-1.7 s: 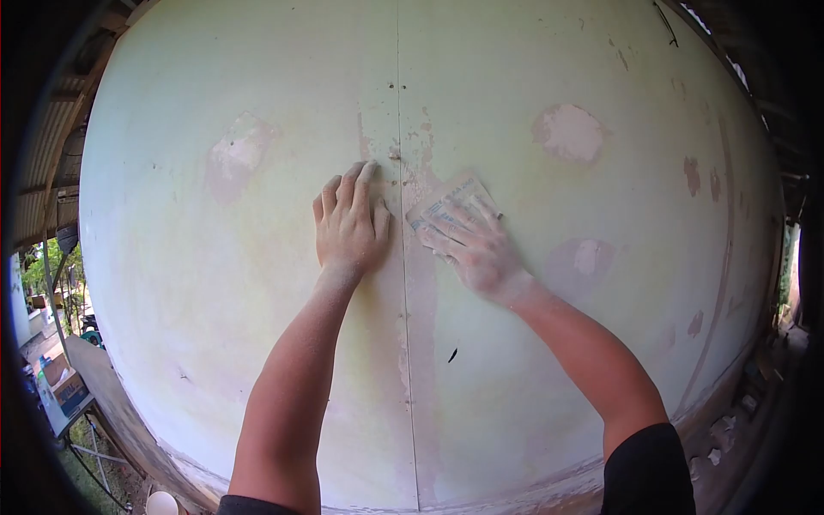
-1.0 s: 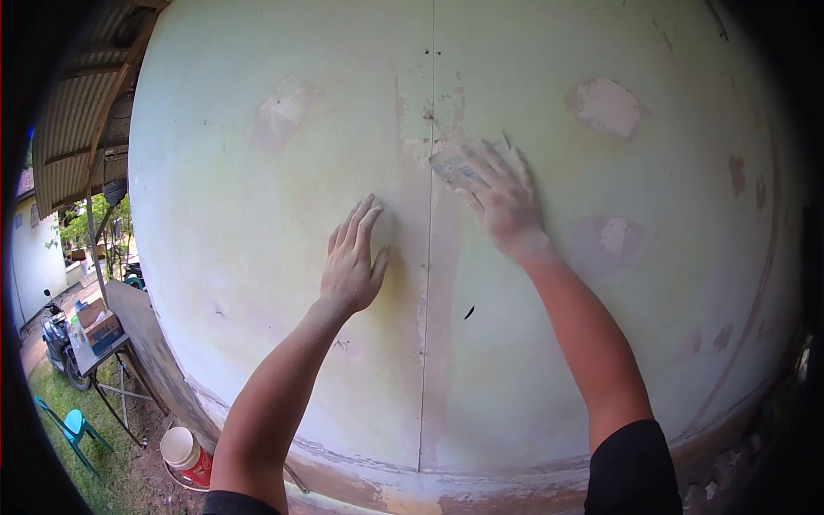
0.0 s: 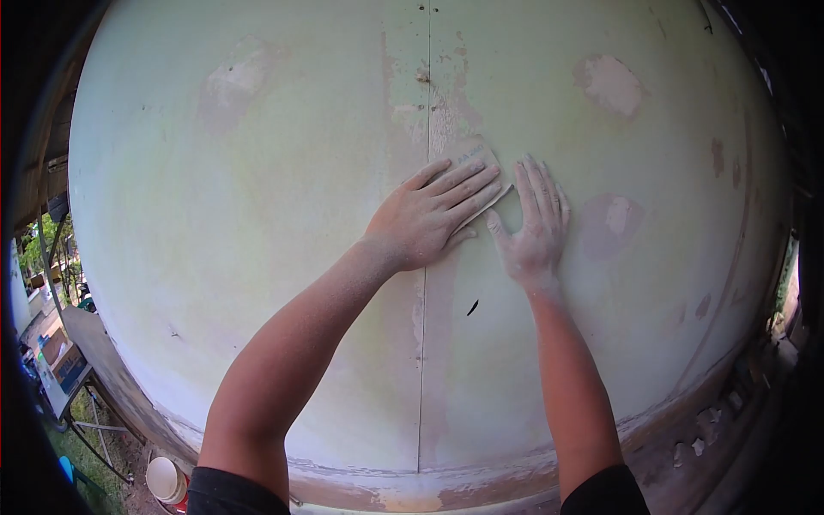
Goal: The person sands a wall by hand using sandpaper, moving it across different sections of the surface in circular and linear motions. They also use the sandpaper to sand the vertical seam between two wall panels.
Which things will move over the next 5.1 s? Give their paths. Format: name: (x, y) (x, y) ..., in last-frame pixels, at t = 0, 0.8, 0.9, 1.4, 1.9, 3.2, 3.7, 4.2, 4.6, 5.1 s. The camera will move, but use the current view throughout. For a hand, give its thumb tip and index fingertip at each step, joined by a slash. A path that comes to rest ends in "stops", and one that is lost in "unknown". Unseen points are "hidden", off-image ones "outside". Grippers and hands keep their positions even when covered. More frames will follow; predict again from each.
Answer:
sheet of sandpaper: (469, 188) (368, 105) (366, 133) (369, 140) (359, 88) (386, 159) (443, 232) (450, 207) (451, 182) (450, 176)
left hand: (477, 233)/(501, 181) (388, 122)/(392, 81) (382, 153)/(389, 108) (390, 168)/(392, 121) (379, 118)/(381, 71) (392, 197)/(408, 149) (435, 267)/(462, 229) (454, 242)/(469, 197) (466, 206)/(470, 157) (465, 201)/(470, 154)
right hand: (488, 213)/(519, 164) (505, 221)/(521, 182) (505, 223)/(521, 183) (505, 225)/(522, 186) (479, 116)/(489, 71) (494, 116)/(500, 79) (504, 113)/(511, 86) (520, 131)/(529, 107) (528, 142)/(540, 115) (530, 153)/(544, 124)

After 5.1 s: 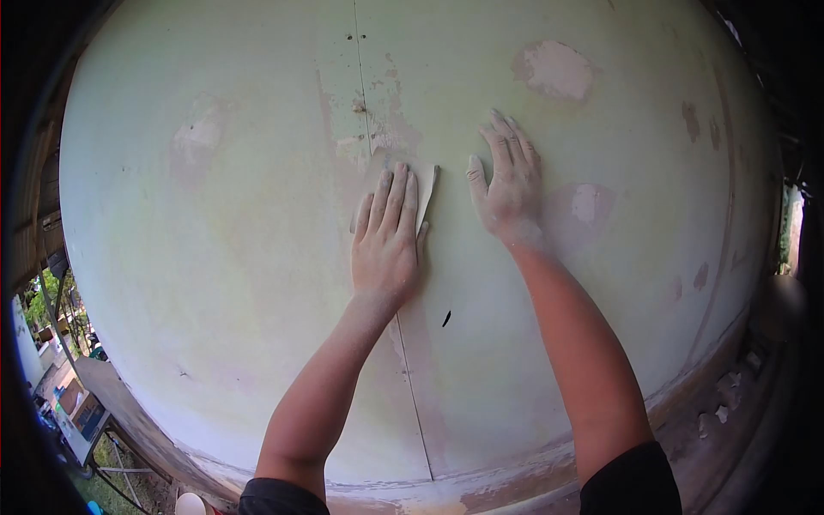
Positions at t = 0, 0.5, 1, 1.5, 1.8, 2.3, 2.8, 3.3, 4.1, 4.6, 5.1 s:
sheet of sandpaper: (397, 198) (394, 167) (395, 201) (491, 315) (499, 325) (498, 462) (465, 498) (467, 498) (498, 456) (481, 391) (497, 370)
left hand: (415, 220)/(412, 173) (422, 190)/(409, 142) (428, 235)/(418, 188) (480, 335)/(505, 300) (491, 346)/(512, 312) (491, 467)/(493, 467) (462, 484)/(468, 485) (466, 492)/(474, 489) (453, 458)/(455, 432) (415, 408)/(430, 389) (416, 393)/(420, 366)
right hand: (475, 160)/(486, 127) (487, 191)/(493, 151) (489, 206)/(493, 162) (525, 271)/(530, 220) (556, 352)/(569, 314) (506, 471)/(513, 461) (466, 499)/(469, 494) (454, 498)/(459, 503) (491, 455)/(502, 445) (452, 393)/(483, 374) (462, 370)/(494, 348)

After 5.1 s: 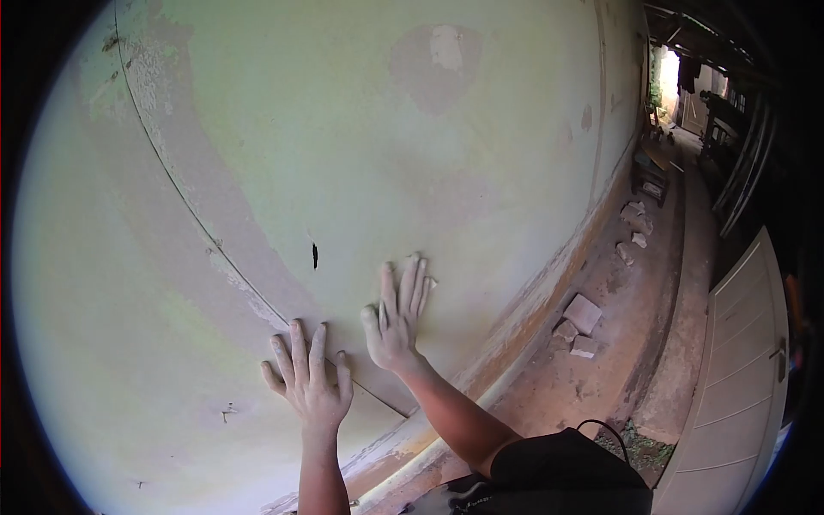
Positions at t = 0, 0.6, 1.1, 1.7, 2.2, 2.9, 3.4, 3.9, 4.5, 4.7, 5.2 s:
sheet of sandpaper: (408, 286) (369, 270) (345, 279) (358, 293) (373, 285) (460, 100) (447, 112) (409, 195) (456, 113) (432, 51) (446, 62)
left hand: (333, 358)/(319, 328) (310, 365)/(284, 330) (277, 379)/(252, 339) (278, 377)/(250, 338) (299, 354)/(259, 321) (318, 368)/(275, 323) (320, 369)/(277, 325) (331, 373)/(277, 322) (322, 354)/(248, 301) (326, 353)/(251, 297) (325, 356)/(257, 297)
right hand: (369, 305)/(392, 262) (333, 300)/(337, 251) (318, 292)/(335, 238) (341, 316)/(342, 271) (355, 308)/(338, 272) (435, 102)/(453, 67) (422, 129)/(434, 87) (391, 223)/(381, 181) (432, 131)/(439, 88) (390, 80)/(408, 30) (412, 88)/(426, 43)

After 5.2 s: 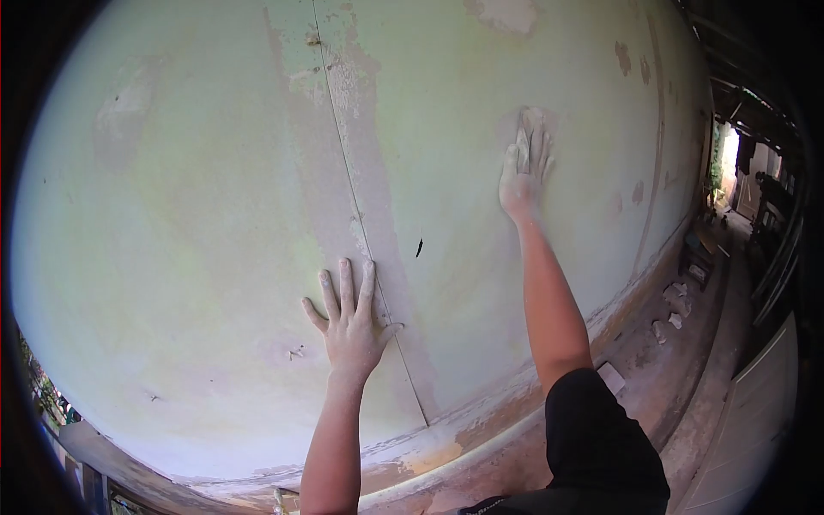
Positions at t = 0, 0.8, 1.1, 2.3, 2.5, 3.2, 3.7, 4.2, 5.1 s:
sheet of sandpaper: (532, 138) (474, 192) (435, 233) (472, 207) (538, 123) (446, 206) (464, 191) (442, 95) (471, 231)
right hand: (507, 152)/(520, 121) (460, 212)/(462, 174) (437, 240)/(441, 201) (459, 226)/(457, 188) (517, 133)/(534, 114) (430, 234)/(437, 192) (434, 212)/(456, 171) (411, 111)/(433, 69) (456, 248)/(452, 214)

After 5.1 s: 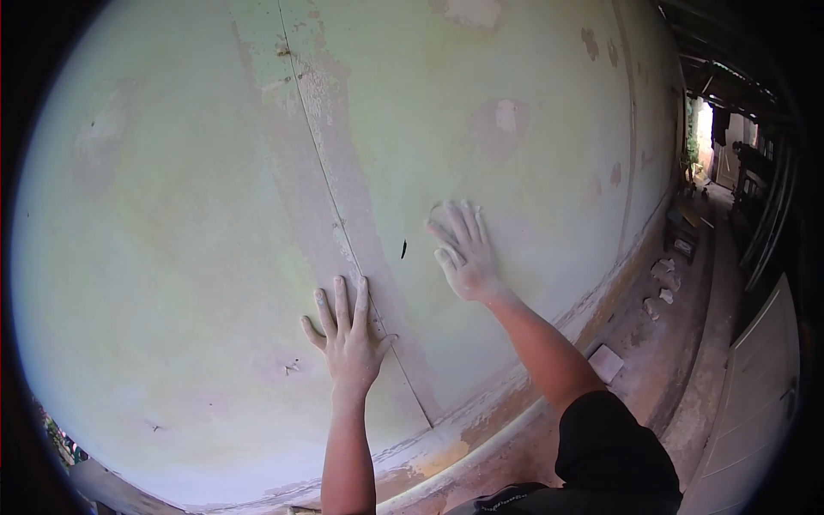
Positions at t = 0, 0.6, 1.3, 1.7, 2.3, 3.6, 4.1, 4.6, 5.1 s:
sheet of sandpaper: (453, 228) (478, 238) (537, 205) (426, 214) (434, 167) (536, 251) (572, 255) (561, 268) (547, 259)
left hand: (389, 341)/(360, 281) (387, 340)/(364, 284) (393, 340)/(372, 288) (384, 342)/(343, 286) (378, 342)/(345, 283) (419, 328)/(375, 277) (457, 316)/(409, 271) (482, 306)/(442, 262) (488, 308)/(465, 258)
right hand: (440, 246)/(433, 213) (458, 250)/(464, 219) (522, 196)/(538, 181) (409, 233)/(396, 200) (411, 183)/(410, 144) (520, 246)/(538, 234) (558, 243)/(572, 241) (549, 270)/(555, 257) (531, 249)/(547, 247)

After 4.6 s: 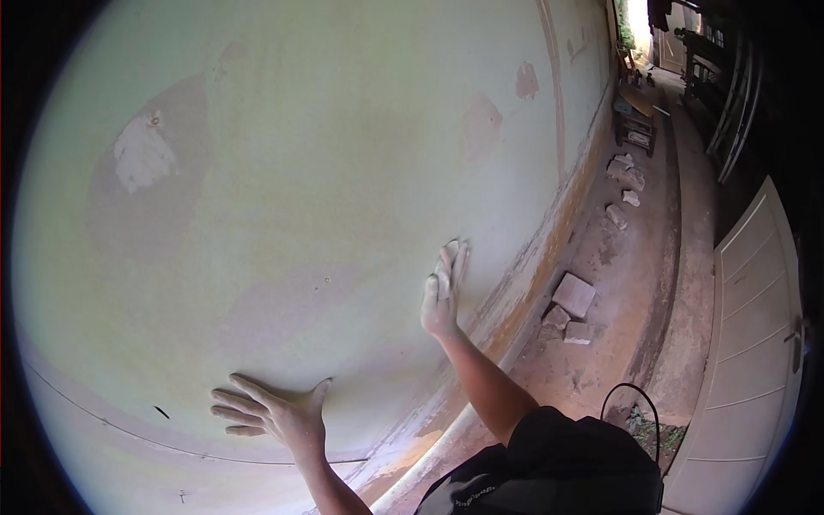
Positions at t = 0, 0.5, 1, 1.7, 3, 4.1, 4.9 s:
sheet of sandpaper: (452, 265) (405, 287) (402, 297) (453, 234) (476, 230) (479, 231) (461, 224)
left hand: (324, 382)/(226, 378) (335, 382)/(258, 351) (332, 369)/(273, 351) (371, 335)/(283, 332) (381, 329)/(310, 302) (381, 330)/(318, 305) (384, 332)/(327, 305)
right hand: (431, 277)/(442, 248) (366, 285)/(404, 261) (358, 317)/(409, 272) (435, 243)/(454, 215) (451, 238)/(467, 213) (461, 231)/(475, 214) (434, 235)/(447, 205)

